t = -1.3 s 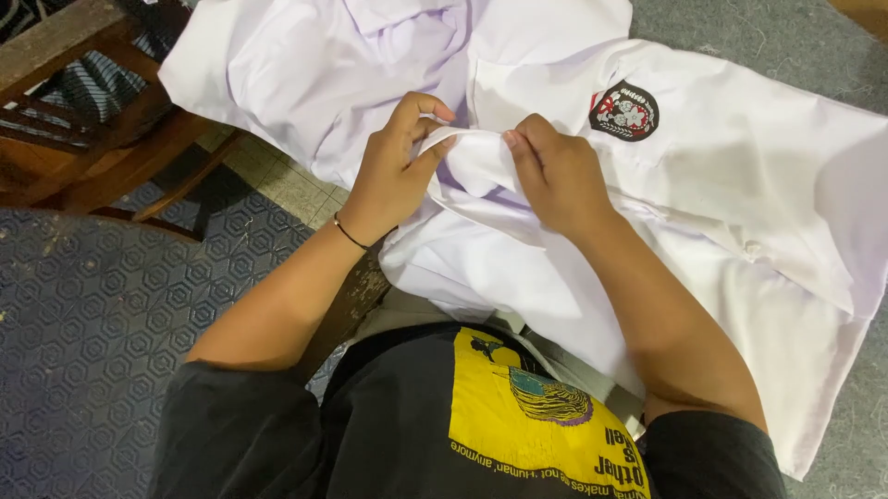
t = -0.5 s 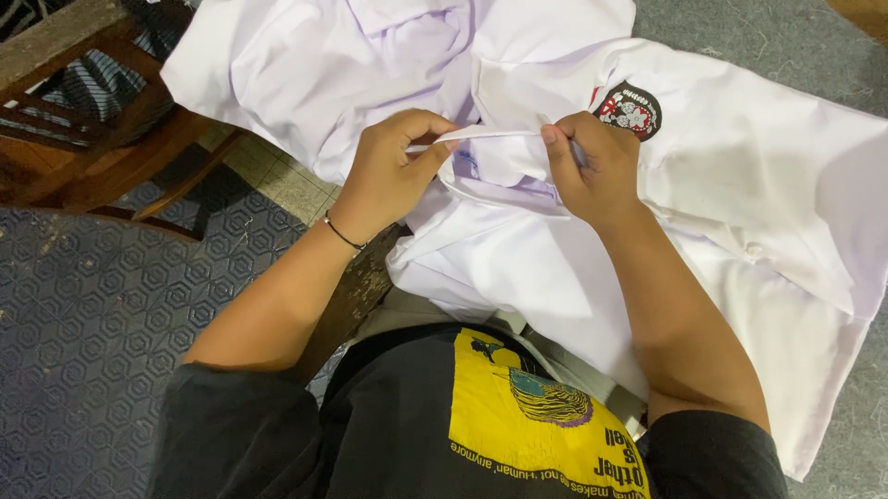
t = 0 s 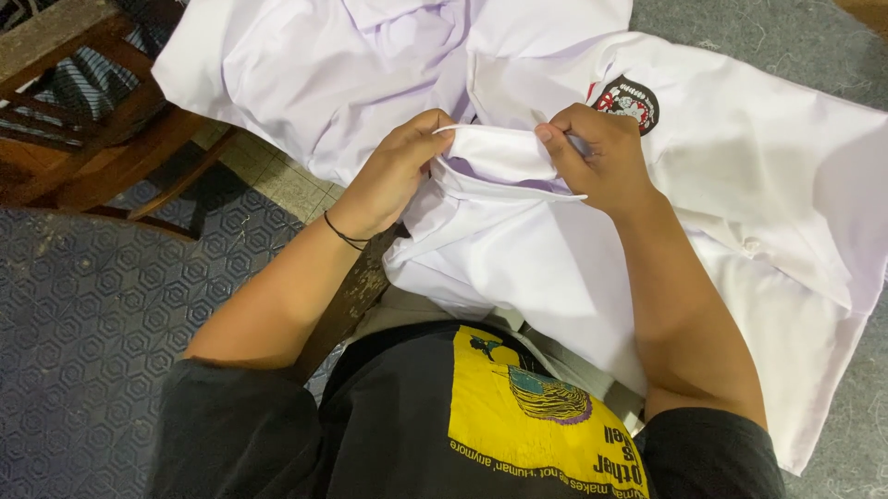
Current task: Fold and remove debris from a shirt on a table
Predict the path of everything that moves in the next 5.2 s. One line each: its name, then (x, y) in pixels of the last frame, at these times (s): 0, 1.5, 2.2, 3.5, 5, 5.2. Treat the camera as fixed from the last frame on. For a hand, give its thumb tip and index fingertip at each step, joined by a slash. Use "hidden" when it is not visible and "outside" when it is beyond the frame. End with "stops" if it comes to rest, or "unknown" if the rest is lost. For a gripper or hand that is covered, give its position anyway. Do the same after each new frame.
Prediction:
white short-sleeved uniform shirt with badge: (663, 205) (644, 207) (670, 200) (681, 256) (711, 229) (711, 225)
left hand: (451, 135)/(459, 150) (458, 176)/(466, 146) (454, 161)/(479, 141) (689, 129)/(718, 112) (686, 191)/(685, 175) (671, 178)/(698, 179)
right hand: (544, 123)/(552, 147) (482, 199)/(485, 179) (529, 158)/(538, 171) (747, 196)/(754, 199) (742, 198)/(742, 209) (755, 201)/(745, 213)

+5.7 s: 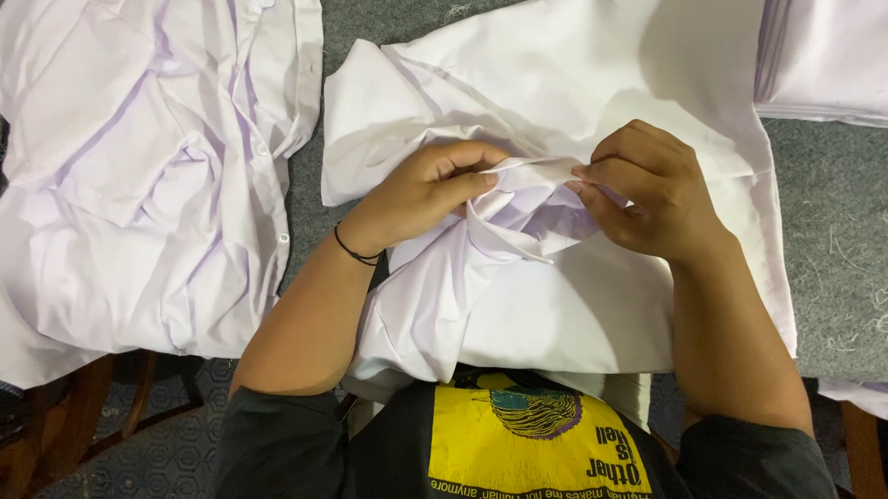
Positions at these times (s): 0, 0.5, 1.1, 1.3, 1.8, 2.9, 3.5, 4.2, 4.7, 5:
white short-sleeved uniform shirt with badge: (562, 215) (560, 207) (551, 205) (552, 206) (546, 232) (532, 229) (534, 240) (531, 249) (531, 254) (528, 244)
left hand: (495, 168)/(522, 155) (493, 178)/(517, 166) (499, 192)/(526, 170) (507, 195)/(528, 153) (498, 212)/(497, 208) (438, 251)/(435, 239) (431, 241)/(448, 225) (417, 252)/(430, 269) (411, 244)/(427, 275) (411, 238)/(428, 266)
right hand: (582, 167)/(585, 179) (576, 177)/(587, 177) (528, 215)/(531, 171) (520, 203)/(522, 176) (513, 205)/(527, 190) (535, 193)/(544, 200) (539, 201)/(545, 207) (540, 259)/(530, 236) (517, 228)/(527, 247) (526, 205)/(528, 242)

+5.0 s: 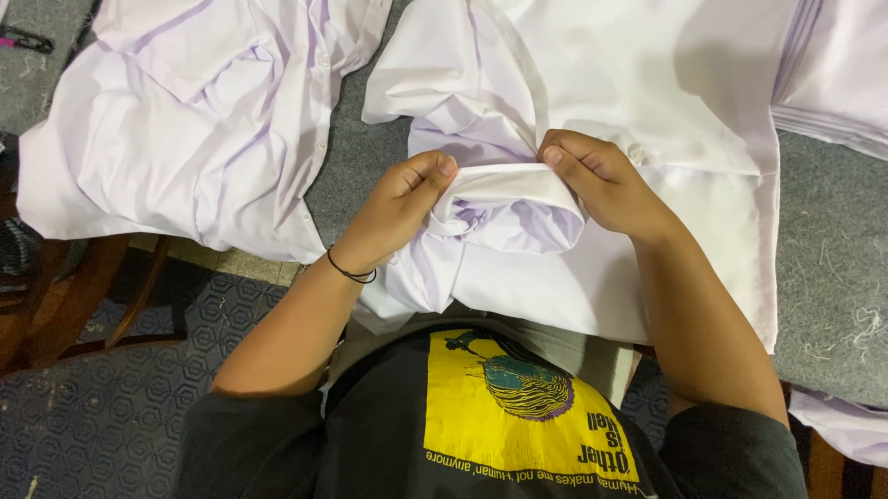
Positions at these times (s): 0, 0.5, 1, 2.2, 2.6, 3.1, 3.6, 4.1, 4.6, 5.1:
white short-sleeved uniform shirt with badge: (548, 187) (546, 186) (549, 179) (546, 123) (555, 130) (548, 132) (552, 132) (557, 138) (548, 137) (537, 180)
left hand: (444, 159)/(453, 191) (450, 166)/(460, 186) (447, 168)/(446, 148) (458, 155)/(462, 146) (468, 161)/(424, 132) (452, 138)/(416, 106) (468, 161)/(425, 140) (450, 145)/(417, 128) (510, 124)/(517, 89) (531, 127)/(515, 119)
right hand: (554, 151)/(548, 189) (551, 141)/(542, 171) (597, 103)/(574, 120) (480, 196)/(499, 196) (489, 192)/(494, 201) (488, 194)/(496, 204) (485, 190)/(508, 208) (485, 189)/(513, 212) (484, 196)/(501, 209) (548, 153)/(547, 144)

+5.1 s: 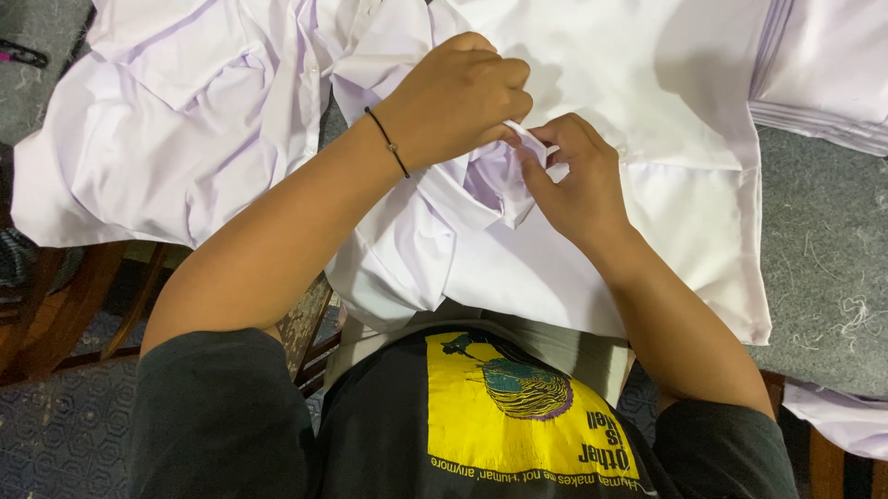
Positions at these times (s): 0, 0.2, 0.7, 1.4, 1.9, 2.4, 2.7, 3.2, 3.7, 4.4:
white short-sleeved uniform shirt with badge: (516, 180) (516, 182) (518, 186) (515, 206) (518, 200) (510, 202) (546, 146) (532, 191) (544, 173) (537, 183)
left hand: (510, 129)/(493, 122) (502, 109)/(484, 115) (505, 131)/(494, 131) (484, 106)/(470, 113) (460, 90)/(472, 103) (468, 91)/(475, 89) (450, 83)/(466, 85) (454, 118)/(466, 128) (430, 138)/(437, 146) (441, 152)/(451, 158)
right hand: (525, 154)/(523, 145) (534, 153)/(538, 161) (517, 145)/(552, 165) (501, 158)/(536, 172) (527, 157)/(543, 181) (508, 158)/(533, 173) (503, 174)/(524, 194) (524, 142)/(543, 173) (571, 107)/(559, 154) (560, 151)/(543, 155)

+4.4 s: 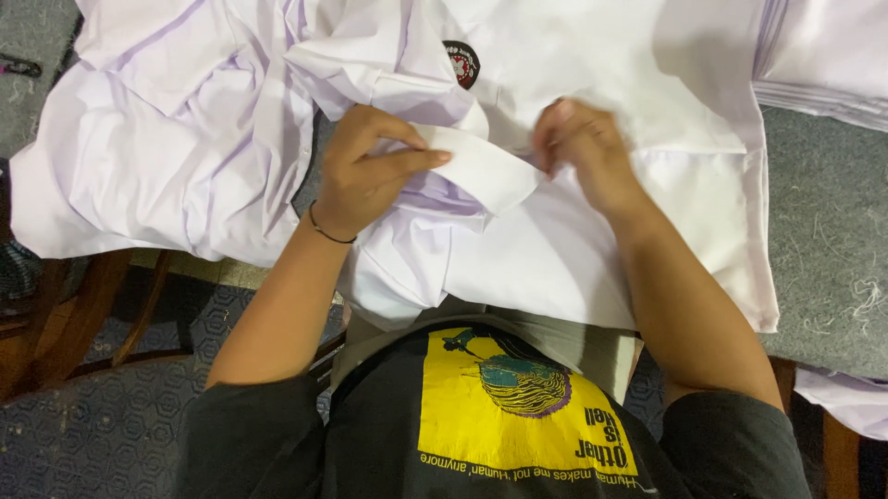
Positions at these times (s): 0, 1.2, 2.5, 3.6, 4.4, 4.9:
white short-sleeved uniform shirt with badge: (534, 177) (527, 185) (527, 186) (529, 182) (510, 193) (572, 169)
left hand: (435, 151)/(445, 157) (445, 133)/(452, 116) (416, 169)/(468, 131) (449, 172)/(484, 122) (344, 140)/(368, 117) (485, 47)/(435, 73)
right hand: (558, 143)/(541, 149) (525, 130)/(515, 119) (542, 119)/(531, 117) (573, 128)/(536, 111) (524, 168)/(489, 128) outside

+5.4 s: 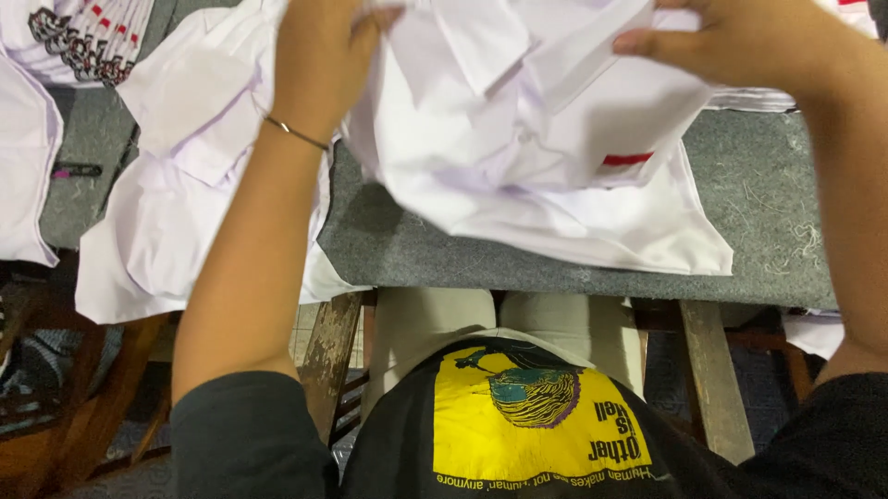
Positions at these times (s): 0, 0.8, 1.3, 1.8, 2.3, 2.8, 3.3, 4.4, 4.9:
white short-sleeved uniform shirt with badge: (534, 139) (533, 142) (579, 129) (546, 195) (564, 214) (562, 236) (512, 221) (514, 196) (514, 204)
left hand: (391, 8)/outside (488, 207)/(497, 211) (400, 196)/(419, 170) (374, 218)/(395, 213) (504, 104)/(498, 101) (390, 126)/(382, 112) (494, 112)/(493, 77) (516, 123)/(512, 127) (512, 124)/(510, 127)
right hand: (621, 41)/(629, 14) (630, 25)/(671, 44) outside (665, 27)/(647, 40) (794, 69)/(750, 110) (805, 176)/(759, 147) (560, 101)/(541, 87) (541, 106)/(550, 106) (547, 90)/(553, 100)

